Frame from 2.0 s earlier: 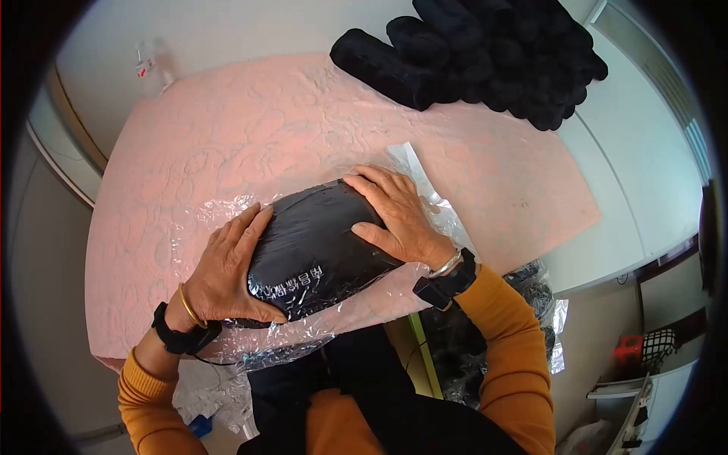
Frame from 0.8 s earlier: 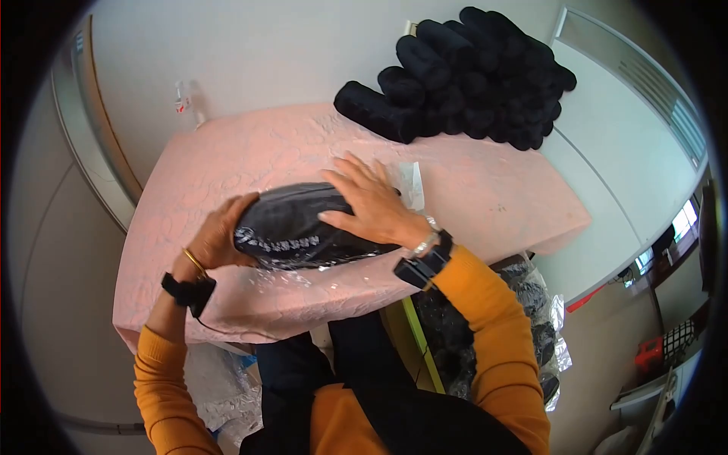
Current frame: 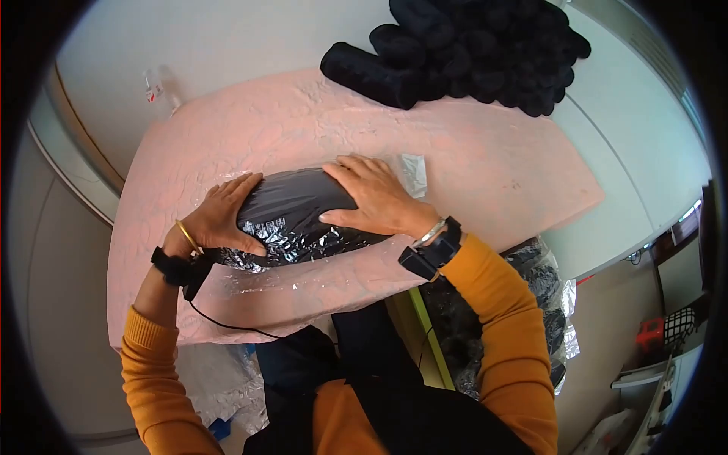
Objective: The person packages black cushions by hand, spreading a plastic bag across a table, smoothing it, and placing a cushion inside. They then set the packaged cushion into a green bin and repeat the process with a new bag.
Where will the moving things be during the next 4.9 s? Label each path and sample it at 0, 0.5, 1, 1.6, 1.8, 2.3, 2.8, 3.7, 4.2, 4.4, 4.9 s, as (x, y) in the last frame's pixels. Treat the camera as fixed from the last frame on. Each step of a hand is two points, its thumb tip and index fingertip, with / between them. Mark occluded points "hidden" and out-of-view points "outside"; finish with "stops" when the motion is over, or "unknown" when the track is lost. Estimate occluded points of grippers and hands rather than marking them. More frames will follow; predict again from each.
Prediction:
black cushion in clear plastic bag: (298, 216) (307, 220) (301, 191) (540, 290) (569, 353) (528, 376) (533, 375) hidden hidden hidden hidden
left hand: (257, 261)/(257, 174) (251, 260)/(248, 182) (252, 238)/(248, 180) (481, 352)/(497, 279) (487, 391)/(527, 349) (412, 360)/(431, 335) (399, 365)/(416, 340) (277, 346)/(275, 324) (251, 404)/(258, 405) (276, 404)/(283, 408) (261, 388)/(266, 395)
right hand: (329, 219)/(330, 164) (323, 225)/(327, 174) (361, 294)/(369, 253) (543, 303)/(559, 279) (592, 364)/(588, 347) (550, 390)/(547, 389) (545, 362)/(563, 359) (459, 276)/(465, 244) (243, 327)/(210, 308) (208, 332)/(172, 321) (203, 322)/(163, 314)

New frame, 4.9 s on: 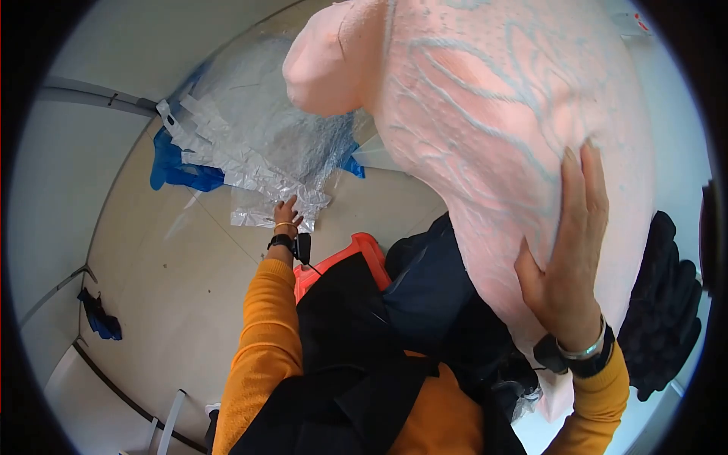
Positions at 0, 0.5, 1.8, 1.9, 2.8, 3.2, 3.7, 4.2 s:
clear plastic bag with white handle strip: hidden hidden hidden hidden (292, 144) (240, 159) (677, 348) (643, 297)
clear plastic bag with white handle strip: hidden hidden hidden hidden (291, 141) (232, 272) hidden (682, 355)
left hand: (294, 195)/(282, 199) (282, 176)/(267, 188) (310, 170)/(303, 162) (313, 173)/(303, 163) (278, 171)/(275, 162) (201, 139)/(204, 119) (631, 375)/(629, 366) (594, 323)/(596, 321)
right hand: (542, 238)/(567, 153) (527, 238)/(563, 166) (529, 259)/(568, 178) (527, 257)/(565, 177) (533, 263)/(568, 191) (523, 285)/(586, 229) (610, 382)/(620, 341) (605, 338)/(605, 326)

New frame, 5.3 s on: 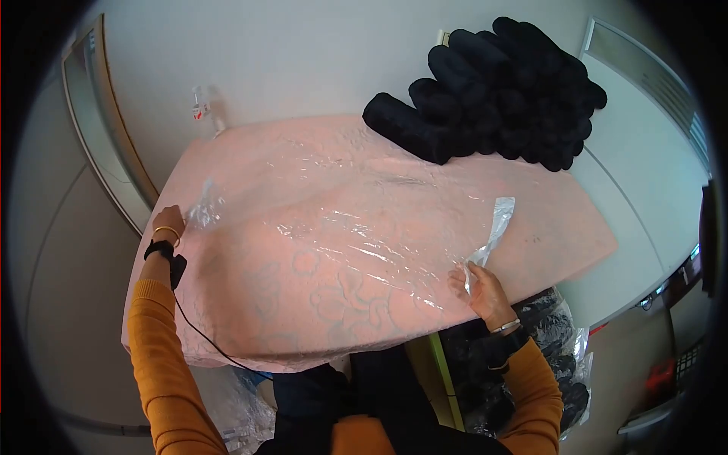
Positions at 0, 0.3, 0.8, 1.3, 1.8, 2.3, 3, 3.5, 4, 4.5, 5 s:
clear plastic bag with white handle strip: (381, 239) (378, 238) (369, 236) (335, 280) (350, 288) (320, 289) (316, 302) (311, 298) (315, 304) (310, 298) (322, 295)
clear plastic bag with white handle strip: (279, 171) (266, 169) (261, 172) (251, 187) stops
left hand: (177, 219)/(176, 213) (182, 220)/(181, 198) (185, 226)/(192, 206) (215, 256)/(223, 222) (363, 332)/(360, 292) (259, 320)/(241, 285) (356, 352)/(341, 307) (347, 351)/(328, 304) (239, 345)/(217, 310) (381, 326)/(363, 280) (238, 318)/(216, 287)
right hand: (471, 262)/(458, 265) (464, 264)/(455, 264) (463, 271)/(458, 268) (441, 276)/(436, 276) (378, 321)/(370, 292) (405, 315)/(412, 271) (385, 352)/(386, 302) (384, 344)/(380, 284) (418, 346)/(422, 289) (376, 307)/(377, 265) (395, 312)/(403, 267)

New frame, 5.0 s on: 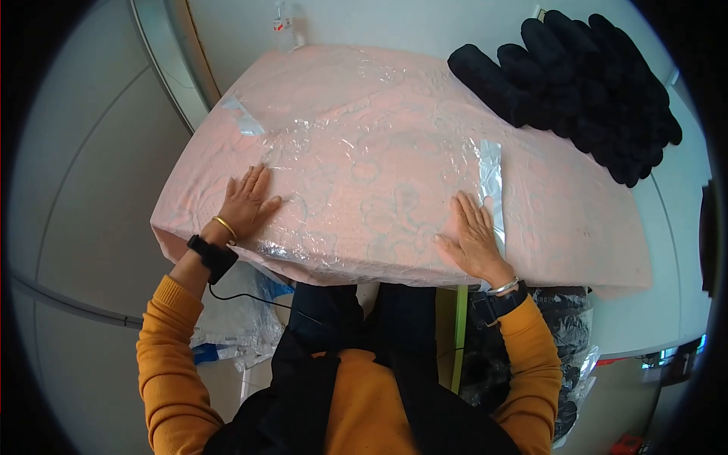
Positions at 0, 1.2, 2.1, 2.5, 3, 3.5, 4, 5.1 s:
clear plastic bag with white handle strip: (370, 205) (367, 220) (376, 216) (369, 219) (370, 214) (372, 213) (376, 204) (360, 179)
left hand: (277, 209)/(264, 176) (309, 181)/(290, 149) unknown
right hand: (438, 244)/(458, 202) (448, 217)/(461, 183) (456, 187)/(468, 163) (448, 197)/(451, 170) (450, 201)/(453, 171) (458, 191)/(460, 160) (500, 165)/(503, 160) (477, 259)/(474, 247)

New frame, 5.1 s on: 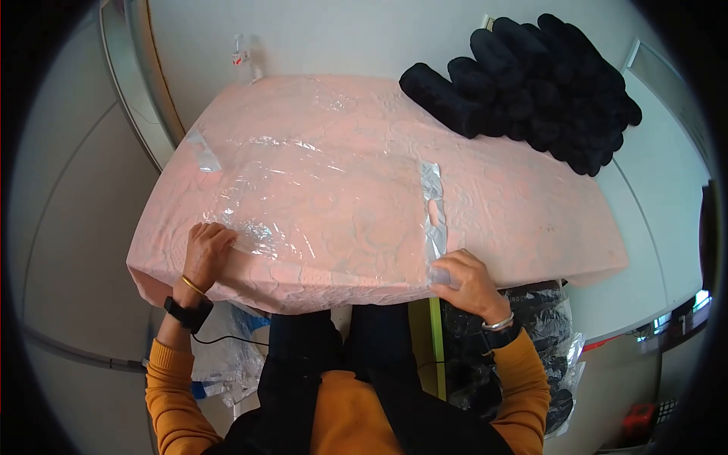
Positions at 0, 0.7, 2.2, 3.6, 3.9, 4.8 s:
clear plastic bag with white handle strip: (324, 216) (310, 219) (324, 229) (322, 232) stops
left hand: (230, 246)/(232, 237) (413, 293)/(404, 239) unknown
right hand: (444, 277)/(440, 266) (395, 277)/(397, 236) (402, 285)/(413, 237) (392, 231)/(396, 197) (389, 243)/(395, 206) (341, 217)/(349, 183)

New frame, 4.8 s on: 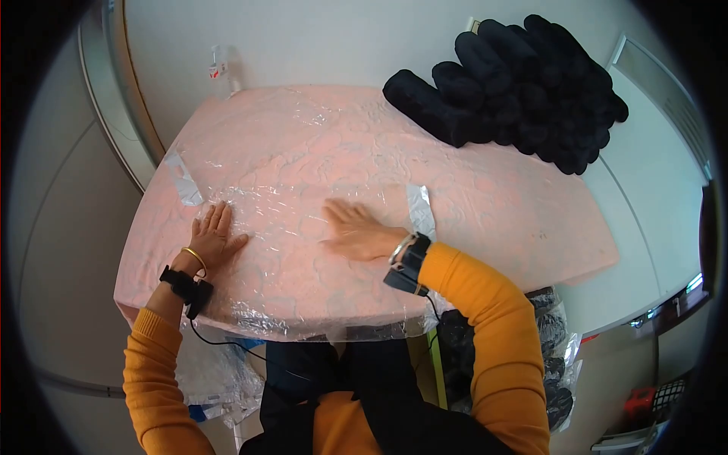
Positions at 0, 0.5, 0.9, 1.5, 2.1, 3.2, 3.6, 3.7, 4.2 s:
clear plastic bag with white handle strip: (313, 259) (321, 258) (315, 255) (318, 262) (361, 215) (363, 218) (359, 223) (359, 236) (332, 263)
left hand: (245, 239)/(225, 207) (249, 239)/(227, 207) (382, 261)/(373, 216) unknown
right hand: (329, 242)/(335, 204) (387, 222)/(397, 190) (387, 224)/(397, 190) (387, 223)/(397, 189) (449, 224)/(469, 211) (377, 286)/(379, 247) (406, 275)/(416, 237) (403, 288)/(412, 248) (344, 304)/(357, 253)

